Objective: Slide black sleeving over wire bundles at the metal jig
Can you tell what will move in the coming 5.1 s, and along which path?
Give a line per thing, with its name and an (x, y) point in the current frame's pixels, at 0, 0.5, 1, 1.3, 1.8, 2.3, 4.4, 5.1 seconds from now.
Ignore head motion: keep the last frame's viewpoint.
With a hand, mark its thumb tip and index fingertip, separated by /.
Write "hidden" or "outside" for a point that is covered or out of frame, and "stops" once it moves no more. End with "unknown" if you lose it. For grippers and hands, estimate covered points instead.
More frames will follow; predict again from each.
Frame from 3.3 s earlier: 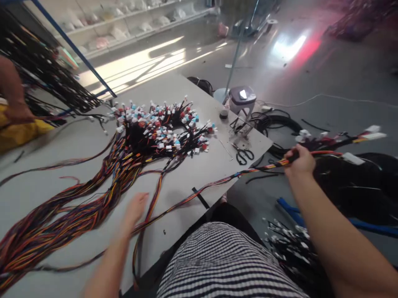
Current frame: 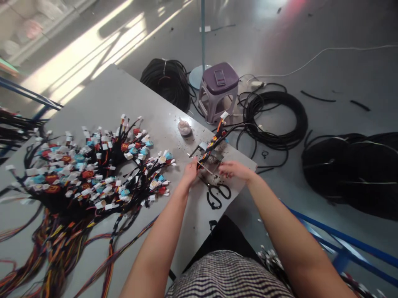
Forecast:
multicolored wire harness: (201, 161) (200, 158) (200, 159) (201, 159) (202, 165) (204, 167) outside (159, 238)
long black sleeving: (234, 127) (236, 134) (238, 142) (232, 133) (222, 140) (217, 149) (134, 296) (152, 258)
left hand: (195, 156)/(200, 170) (195, 155)/(197, 168) (195, 156)/(197, 170) (195, 155)/(200, 169) (197, 158)/(202, 173) (153, 250)/(154, 261) outside unknown

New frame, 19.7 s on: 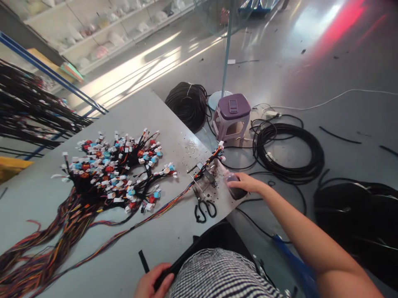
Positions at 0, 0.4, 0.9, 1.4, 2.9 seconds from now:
long black sleeving: (255, 174) (255, 174) (255, 174) (255, 174) (220, 189)
small plastic squeeze bottle: (235, 185) (227, 187) (230, 186) (233, 176) (189, 152)
left hand: (172, 276)/(174, 269) (174, 280)/(176, 273) (174, 279)/(177, 272) (173, 273)/(177, 267) (192, 193)/(195, 194)
right hand: (228, 184)/(230, 184) (221, 187)/(225, 187) (223, 186)/(226, 186) (227, 178)/(231, 175) (224, 193)/(220, 191)

